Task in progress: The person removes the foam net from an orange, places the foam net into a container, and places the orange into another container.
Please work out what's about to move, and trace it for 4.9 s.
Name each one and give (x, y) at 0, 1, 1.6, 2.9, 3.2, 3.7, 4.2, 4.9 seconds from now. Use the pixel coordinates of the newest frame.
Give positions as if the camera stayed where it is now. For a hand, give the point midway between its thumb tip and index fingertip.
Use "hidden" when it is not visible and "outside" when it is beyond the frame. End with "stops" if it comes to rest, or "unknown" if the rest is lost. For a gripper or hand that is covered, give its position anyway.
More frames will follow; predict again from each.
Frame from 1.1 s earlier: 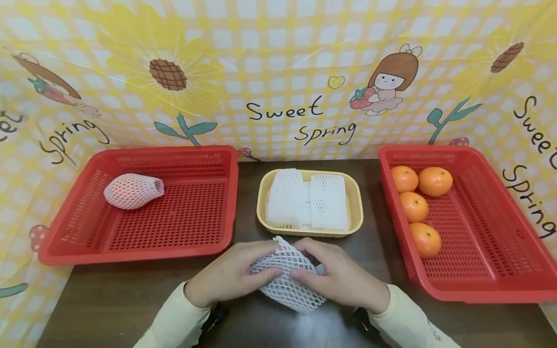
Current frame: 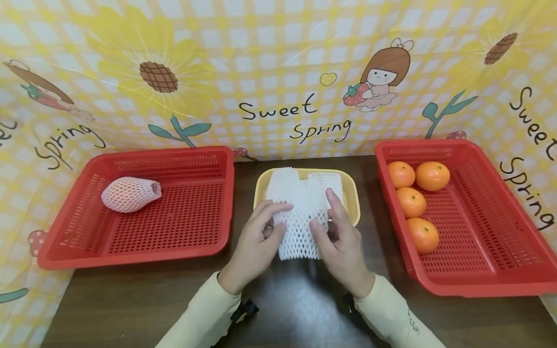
white foam net: (299, 225) (315, 201) (309, 203) (310, 203) (303, 195) stops
white foam net: (131, 194) (131, 194) (131, 194) (131, 194) (131, 194) (131, 194) (141, 193) (153, 192)
orange: (126, 194) (126, 194) (126, 194) (126, 194) (126, 194) (126, 194) (134, 193) (145, 191)
left hand: (280, 216) (294, 198) (290, 197) (291, 194) (263, 186) (143, 175) unknown
right hand: (306, 209) (312, 198) (310, 204) (312, 197) (314, 189) (315, 194) (313, 198) (310, 204)

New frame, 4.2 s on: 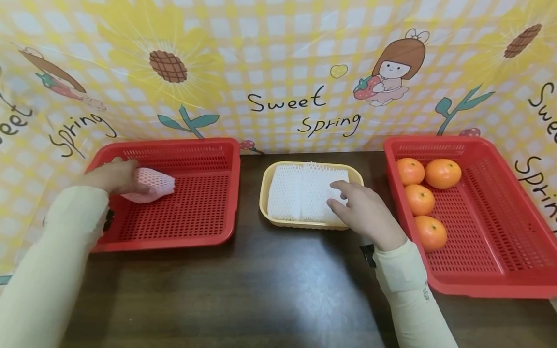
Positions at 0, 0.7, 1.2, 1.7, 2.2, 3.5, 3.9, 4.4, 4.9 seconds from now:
white foam net: (150, 184) (161, 182) (185, 186) (227, 204) (258, 218) (268, 231) (272, 234) (274, 230) (271, 225)
orange: (144, 184) (154, 182) (175, 185) (216, 203) (249, 217) (259, 229) (266, 229) (274, 224) (282, 221)
right hand: (320, 193) (316, 198) (309, 202) (277, 216) (278, 224) (284, 223) (276, 233) (274, 226) (285, 226)

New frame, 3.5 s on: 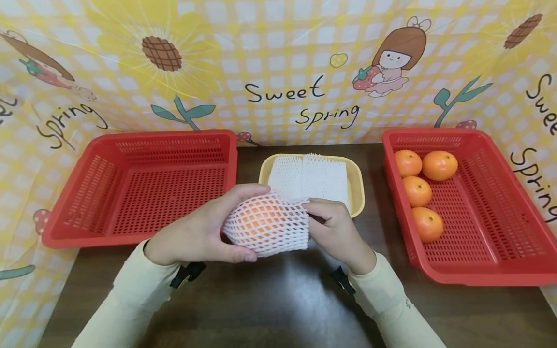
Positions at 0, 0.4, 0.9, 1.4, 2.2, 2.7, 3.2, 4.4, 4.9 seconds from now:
white foam net: (268, 224) (273, 228) (274, 224) (272, 219) (269, 217) (266, 208) (259, 210) (252, 209) (252, 211)
orange: (259, 222) (266, 223) (274, 217) (283, 214) (297, 217) (312, 207) (362, 193) (455, 200) (455, 191)
left hand: (255, 221) (258, 223) (255, 214) (249, 206) (247, 210) (243, 203) (239, 201) (231, 200) (234, 201)
right hand: (283, 216) (276, 226) (274, 220) (285, 219) (284, 216) (298, 203) (344, 186) (433, 200) (437, 186)

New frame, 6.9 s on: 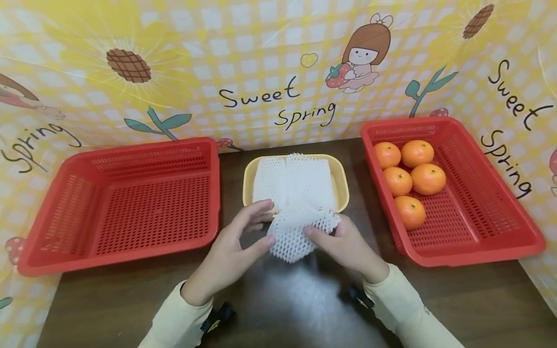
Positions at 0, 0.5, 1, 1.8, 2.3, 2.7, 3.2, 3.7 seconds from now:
white foam net: (301, 229) (293, 224) (301, 183) stops
left hand: (267, 225) (271, 215) (278, 176) (277, 182) (282, 178) (287, 184) stops
right hand: (292, 227) (297, 202) (305, 173) (303, 183) (301, 177) (299, 182) stops

